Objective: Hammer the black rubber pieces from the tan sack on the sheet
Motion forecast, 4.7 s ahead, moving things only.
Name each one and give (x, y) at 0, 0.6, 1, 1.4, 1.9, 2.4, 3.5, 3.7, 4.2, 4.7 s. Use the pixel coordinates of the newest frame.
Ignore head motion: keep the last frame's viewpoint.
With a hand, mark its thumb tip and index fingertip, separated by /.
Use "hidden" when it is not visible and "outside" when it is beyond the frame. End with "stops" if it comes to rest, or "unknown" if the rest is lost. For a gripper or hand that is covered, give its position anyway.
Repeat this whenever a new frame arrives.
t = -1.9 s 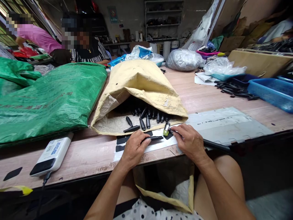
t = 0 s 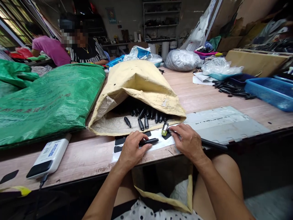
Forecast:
small mallet with yellow-green face and black handle: (168, 130) (159, 133) (150, 140) (156, 138) (166, 130) stops
black tapered rubber piece: (128, 122) (128, 122) (128, 122) (128, 122) (128, 122) (128, 122) (128, 122) (128, 122) (127, 120) (148, 140)
left hand: (150, 144)/(149, 141) (149, 146)/(150, 142) (149, 145)/(150, 143) (149, 145)/(150, 142) (145, 147)/(149, 142) (149, 145)/(149, 142) (162, 184)/(164, 177) (172, 188)/(171, 185) (129, 122)/(126, 124) (150, 142)/(150, 138)
right hand: (174, 132)/(170, 129) (167, 136)/(160, 131) (162, 142)/(152, 138) (166, 140)/(158, 135) (173, 132)/(169, 129) stops

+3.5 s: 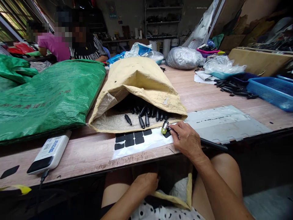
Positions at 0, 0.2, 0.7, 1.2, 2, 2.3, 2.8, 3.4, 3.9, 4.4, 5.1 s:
small mallet with yellow-green face and black handle: (168, 128) (168, 129) (168, 128) (167, 128) (149, 135) (157, 129) (167, 127) (188, 136) stops
black tapered rubber piece: (128, 119) (128, 119) (127, 118) (149, 137) (145, 138) (148, 137) (148, 136) (151, 136) (152, 137) (151, 139) (152, 142)
left hand: (162, 181)/(164, 174) (172, 185)/(171, 183) (129, 119)/(126, 121) (150, 140)/(151, 136) (150, 140)/(150, 140) (149, 140)/(151, 137) (149, 136)/(150, 136) (150, 137)/(152, 138) (148, 138)/(152, 139) (149, 139)/(151, 141) (149, 138)/(147, 149)
right hand: (173, 131)/(170, 127) (173, 131)/(170, 127) (173, 131)/(170, 127) (172, 131)/(170, 127) (157, 138)/(151, 133) (163, 136)/(156, 130) (173, 129)/(170, 126) (152, 138)/(155, 138) (153, 142)/(152, 139) (153, 143)/(154, 141) (150, 145)/(154, 145)

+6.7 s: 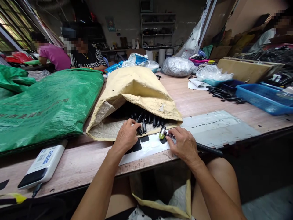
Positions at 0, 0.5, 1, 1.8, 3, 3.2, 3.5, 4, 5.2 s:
small mallet with yellow-green face and black handle: (166, 134) (166, 134) (155, 138) (156, 138) (183, 143) (183, 143) (165, 135) stops
black tapered rubber piece: (139, 130) (145, 144) (145, 144) (145, 144) (147, 140) (147, 141) (148, 143) (163, 176) hidden
left hand: (135, 131)/(141, 127) (145, 146)/(146, 142) (146, 147)/(147, 143) (146, 147)/(146, 143) (144, 140)/(144, 148) (144, 140)/(143, 148) (146, 142)/(145, 146) (157, 180)/(161, 175) (141, 129)/(147, 129)
right hand: (169, 137)/(169, 134) (169, 135)/(169, 134) (159, 142)/(154, 137) (161, 141)/(156, 135) (146, 144)/(150, 142) (147, 143)/(150, 143) (159, 137)/(162, 132) (166, 134)/(169, 135) (166, 134)/(168, 135)

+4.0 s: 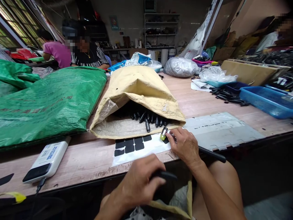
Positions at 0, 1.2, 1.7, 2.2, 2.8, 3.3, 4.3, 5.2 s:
small mallet with yellow-green face and black handle: (167, 134) (167, 135) (167, 135) (166, 132) (153, 137) (156, 140) (165, 132) (168, 133)
black tapered rubber piece: (148, 126) (148, 129) (147, 143) stops
left hand: (160, 180)/(164, 175) (143, 129)/(150, 128) (151, 146)/(151, 141) (148, 145)/(149, 142) (146, 145)/(149, 144) (146, 145)/(151, 141) (143, 146)/(146, 141) (147, 143)/(149, 139)
right hand: (169, 134)/(171, 136) (169, 134)/(171, 136) (171, 138)/(171, 135) (171, 137)/(168, 134) (159, 145)/(153, 137) (164, 145)/(157, 138) (171, 137)/(169, 133) (174, 137)/(171, 134)

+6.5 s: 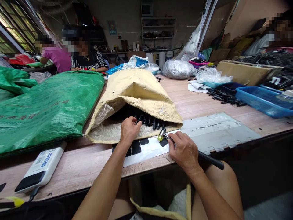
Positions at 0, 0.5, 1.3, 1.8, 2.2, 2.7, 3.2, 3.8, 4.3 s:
small mallet with yellow-green face and black handle: (165, 136) (165, 136) (152, 138) (155, 136) (163, 134) (166, 136) stops
black tapered rubber piece: (139, 120) (145, 137) (145, 144) (146, 144) (145, 144) (146, 141) (146, 142) (171, 191) hidden
left hand: (142, 123)/(140, 124) (144, 140)/(142, 137) (144, 148)/(144, 144) (145, 148)/(144, 145) (145, 147)/(144, 145) (143, 142)/(144, 146) (142, 140)/(140, 150) (164, 187)/(161, 193) (162, 197)/(163, 190)
right hand: (171, 140)/(169, 137) (171, 140)/(169, 137) (159, 143)/(153, 138) (160, 143)/(154, 137) (170, 139)/(165, 134) (173, 140)/(170, 136) stops

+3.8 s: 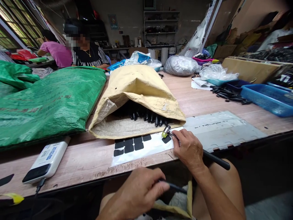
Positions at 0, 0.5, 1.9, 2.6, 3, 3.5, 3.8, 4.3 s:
small mallet with yellow-green face and black handle: (169, 133) (169, 132) (169, 132) (153, 137) (158, 134) (166, 132) (165, 136) (165, 136)
black tapered rubber piece: (157, 122) (157, 122) (149, 141) (146, 142) (149, 141) (150, 137) (150, 137) (163, 156)
left hand: (167, 183)/(164, 188) (163, 192)/(164, 185) (147, 145)/(147, 141) (147, 144)/(147, 141) (147, 145)/(147, 141) (146, 140)/(148, 142) (144, 136)/(142, 146) (157, 159)/(157, 160)
right hand: (175, 137)/(173, 133) (174, 137)/(173, 133) (176, 136)/(173, 132) (160, 145)/(153, 138) (165, 142)/(158, 135) (173, 137)/(168, 132) (172, 140)/(169, 136) (171, 141)/(169, 136)

